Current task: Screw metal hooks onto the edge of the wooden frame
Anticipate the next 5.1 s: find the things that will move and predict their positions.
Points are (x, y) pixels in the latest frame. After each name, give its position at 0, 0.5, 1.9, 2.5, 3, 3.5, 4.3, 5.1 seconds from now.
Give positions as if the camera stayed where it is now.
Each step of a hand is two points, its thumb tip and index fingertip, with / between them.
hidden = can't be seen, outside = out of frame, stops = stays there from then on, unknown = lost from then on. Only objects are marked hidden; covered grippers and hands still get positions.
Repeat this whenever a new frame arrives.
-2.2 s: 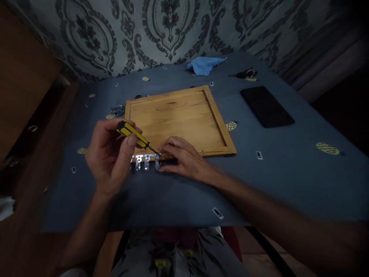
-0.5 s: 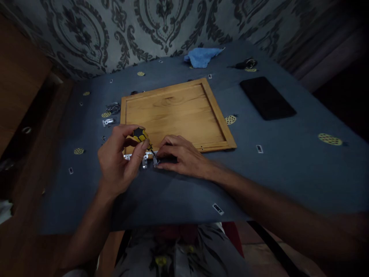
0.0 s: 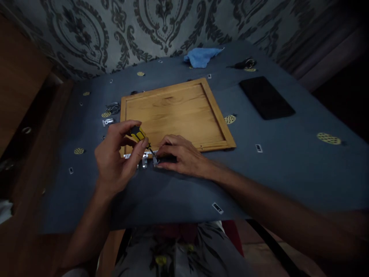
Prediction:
left hand: (146, 140)/(144, 124) (145, 140)/(144, 124) (146, 144)/(143, 128) (147, 142)/(148, 127) (149, 144)/(147, 127) (145, 142)/(144, 123) (145, 142)/(146, 125) (154, 146)/(148, 131)
right hand: (155, 168)/(157, 158) (155, 167)/(156, 158) (155, 168)/(155, 158) (156, 164)/(157, 158) (159, 165)/(155, 155) (158, 157)/(156, 154) (158, 156)/(157, 154) (153, 152)/(143, 126)

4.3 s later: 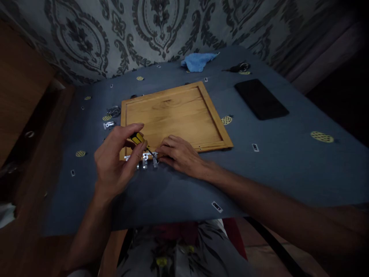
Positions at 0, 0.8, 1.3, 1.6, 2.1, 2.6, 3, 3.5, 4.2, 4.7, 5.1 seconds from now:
yellow and black screwdriver: (141, 141) (148, 144) (160, 131) (157, 134) (155, 135) (150, 137) (147, 139) (144, 140) (133, 154) (138, 149) (139, 150)
left hand: (145, 143)/(146, 126) (154, 147)/(147, 132) (164, 175)/(153, 152) (163, 171)/(152, 156) (162, 172)/(152, 155) (162, 170)/(152, 156) (161, 168)/(153, 153) stops
right hand: (158, 157)/(156, 155) (153, 153)/(143, 128) (150, 134)/(157, 131) (147, 138)/(157, 138) (147, 141)/(157, 141) (140, 144)/(150, 141) (138, 145)/(146, 147) (136, 145)/(138, 144) (110, 122)/(145, 143) (120, 131)/(129, 140) (129, 137)/(126, 140)

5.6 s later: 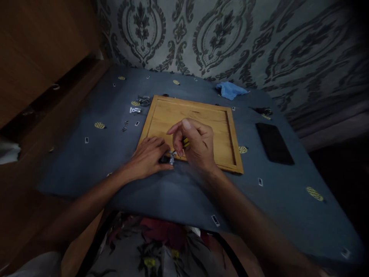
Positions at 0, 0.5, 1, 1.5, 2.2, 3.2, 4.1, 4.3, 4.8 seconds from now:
yellow and black screwdriver: (186, 143) (181, 144) (182, 146) (183, 145) (184, 144) (208, 137) (167, 121) (170, 128) (172, 134)
left hand: (175, 167)/(169, 155) (176, 166)/(168, 155) (175, 167)/(167, 154) (174, 167)/(168, 154) (174, 167)/(168, 154) (186, 156)/(184, 148) (184, 118)/(175, 127) (185, 128)/(177, 134) (185, 135)/(178, 141)
right hand: (181, 116)/(169, 136) (192, 107)/(180, 135) (200, 109)/(184, 135) (195, 112)/(182, 137) (194, 109)/(181, 135) (240, 105)/(191, 131) (164, 171)/(171, 153) (164, 168)/(171, 152) (165, 167)/(172, 153)

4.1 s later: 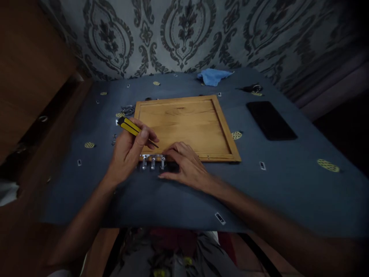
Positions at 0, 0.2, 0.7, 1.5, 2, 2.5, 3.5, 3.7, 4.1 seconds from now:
yellow and black screwdriver: (136, 132) (144, 137) (150, 141) (155, 139) (162, 135) (163, 135) hidden hidden hidden
left hand: (149, 126)/(149, 134) (157, 133)/(155, 140) (162, 139)/(159, 145) (169, 137)/(162, 134) (181, 108)/(161, 136) (185, 112)/(165, 142) (174, 115)/(153, 148) (175, 116)/(154, 148) (177, 119)/(156, 149)

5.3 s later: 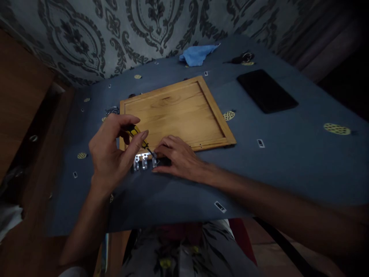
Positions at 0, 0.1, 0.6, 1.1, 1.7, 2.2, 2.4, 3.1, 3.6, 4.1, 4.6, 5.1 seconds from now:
yellow and black screwdriver: (140, 139) (140, 139) (139, 137) (123, 137) (140, 140) (142, 141) (142, 141) (138, 142) (138, 143) (131, 141) (136, 142) (137, 142)
left hand: (146, 131)/(141, 123) (143, 130)/(139, 118) (149, 140)/(140, 119) (126, 131)/(108, 111) (145, 143)/(136, 123) (146, 145)/(141, 126) (146, 146)/(143, 127) (147, 143)/(137, 127) (146, 144)/(141, 128) (133, 139)/(122, 119) (140, 139)/(135, 123) (141, 141)/(138, 124)

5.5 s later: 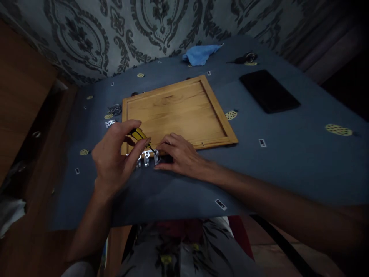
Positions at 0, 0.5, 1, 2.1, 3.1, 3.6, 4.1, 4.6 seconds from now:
left hand: (149, 140)/(145, 124) (146, 138)/(144, 121) (147, 137)/(140, 120) (143, 137)/(136, 121) (144, 137)/(141, 118) (142, 136)/(135, 119) (143, 138)/(139, 122) (145, 138)/(144, 121)

